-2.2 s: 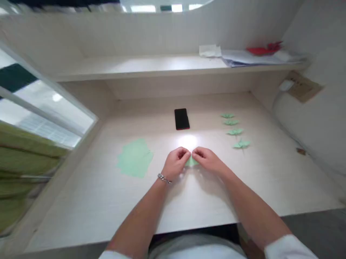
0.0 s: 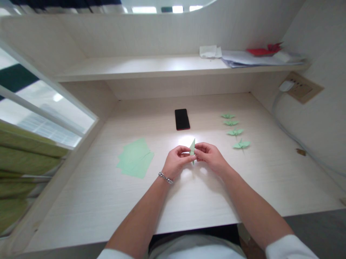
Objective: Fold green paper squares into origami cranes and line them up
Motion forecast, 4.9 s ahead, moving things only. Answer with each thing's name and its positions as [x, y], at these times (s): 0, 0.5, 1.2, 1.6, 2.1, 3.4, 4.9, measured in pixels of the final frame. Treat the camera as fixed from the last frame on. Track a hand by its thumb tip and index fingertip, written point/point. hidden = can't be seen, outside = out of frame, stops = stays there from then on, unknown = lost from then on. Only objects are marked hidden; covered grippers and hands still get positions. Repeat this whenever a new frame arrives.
left hand: [196, 159]/[190, 152] [195, 158]/[192, 152] [197, 158]/[192, 147] [188, 147]/[190, 148] [189, 150]/[190, 148] [191, 151]/[190, 146] [193, 154]/[191, 150]

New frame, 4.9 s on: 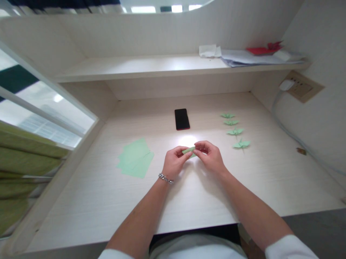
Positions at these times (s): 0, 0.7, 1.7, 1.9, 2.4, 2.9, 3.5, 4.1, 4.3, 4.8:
left hand: [193, 154]/[192, 150] [188, 152]/[190, 151] [187, 153]/[189, 150] [188, 154]/[190, 151] [190, 154]/[190, 151] [190, 153]/[190, 151] [191, 152]/[190, 151] [186, 147]/[184, 147] [186, 147]/[184, 147] [184, 146]/[182, 146]
right hand: [194, 151]/[195, 146] [195, 151]/[194, 148] [195, 151]/[194, 148] [194, 152]/[194, 148] [194, 153]/[192, 150] [193, 153]/[191, 151] [193, 153]/[190, 151] [193, 151]/[195, 146] [194, 149]/[195, 142] [186, 154]/[189, 160]

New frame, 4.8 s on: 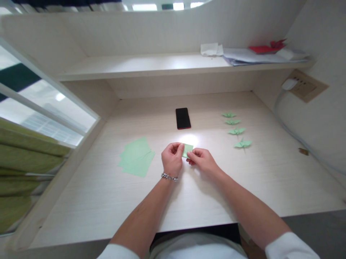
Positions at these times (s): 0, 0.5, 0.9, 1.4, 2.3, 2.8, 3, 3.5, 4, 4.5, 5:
partly folded green origami paper: [188, 150] [189, 153] [192, 157] [195, 159] [200, 152] [198, 152] [198, 150] [196, 151] [200, 152] [198, 154] [193, 146]
left hand: [185, 145]/[183, 145] [186, 147]/[185, 147] [192, 150]/[191, 150] [195, 153]/[193, 149] [188, 146]/[191, 145] [199, 153]/[197, 156] [202, 156]/[199, 159] [201, 155]/[200, 157] [201, 156]/[201, 161] [192, 148]/[195, 157] [191, 148]/[191, 153]
right hand: [187, 153]/[190, 159] [190, 152]/[192, 156] [193, 150]/[194, 152] [194, 149]/[195, 151] [203, 142]/[202, 145] [202, 141]/[201, 145] [202, 141]/[202, 144] [200, 142]/[200, 145] [201, 144]/[201, 147] [199, 145]/[200, 146] [195, 147]/[196, 149]

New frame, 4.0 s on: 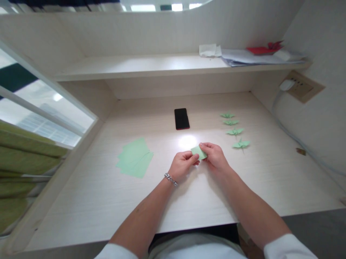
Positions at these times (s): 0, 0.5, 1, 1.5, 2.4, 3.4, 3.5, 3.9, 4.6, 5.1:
partly folded green origami paper: [198, 153] [197, 155] [191, 146] [191, 154] [192, 158] [191, 163] stops
left hand: [200, 156]/[200, 161] [191, 149]/[194, 158] [190, 149]/[190, 153] [190, 150]/[190, 149] [191, 156]/[189, 155] [187, 159]/[187, 156] [187, 159]/[188, 156] [187, 159]/[189, 157] [186, 153]/[187, 150] [190, 154]/[188, 151]
right hand: [200, 145]/[199, 148] [198, 145]/[199, 147] [194, 148]/[195, 149] [195, 150]/[195, 155] [193, 155]/[192, 157] [195, 161]/[191, 155] [195, 161]/[192, 155] [193, 157]/[190, 156] stops

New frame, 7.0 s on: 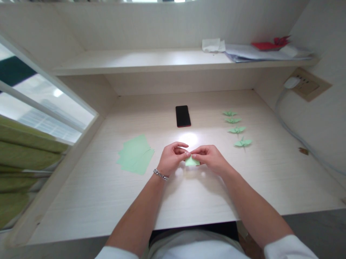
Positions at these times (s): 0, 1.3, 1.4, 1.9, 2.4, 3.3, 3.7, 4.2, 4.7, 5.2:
partly folded green origami paper: [191, 161] [190, 159] [190, 160] [187, 156] [186, 155] [188, 158] [189, 157] [186, 157] stops
left hand: [192, 155]/[188, 148] [191, 152]/[185, 146] [192, 153]/[184, 146] [188, 150]/[180, 144] [186, 149]/[177, 143] [188, 149]/[183, 144] [190, 151]/[185, 144] [188, 151]/[181, 144] [184, 147]/[182, 143] [191, 152]/[185, 145]

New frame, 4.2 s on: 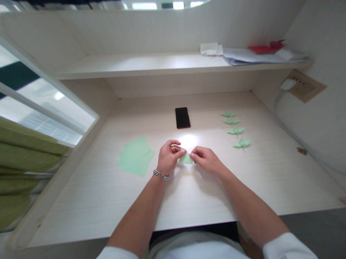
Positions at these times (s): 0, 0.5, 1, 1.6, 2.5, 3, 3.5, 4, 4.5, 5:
partly folded green origami paper: [186, 158] [185, 157] [187, 156] [186, 156] [188, 149] [191, 152] [191, 156] stops
left hand: [188, 152]/[181, 145] [184, 148]/[182, 144] [191, 153]/[185, 146] [183, 144]/[185, 140] [194, 156]/[188, 146] [194, 155]/[190, 152] [194, 156]/[192, 153] [193, 154]/[192, 153] [193, 156]/[192, 157] [192, 158]/[191, 158]
right hand: [191, 156]/[193, 160] [192, 156]/[193, 159] [191, 155]/[193, 160] [192, 154]/[194, 158] [193, 153]/[194, 154] [196, 151]/[197, 152] [196, 154]/[196, 153] [197, 153]/[197, 150] stops

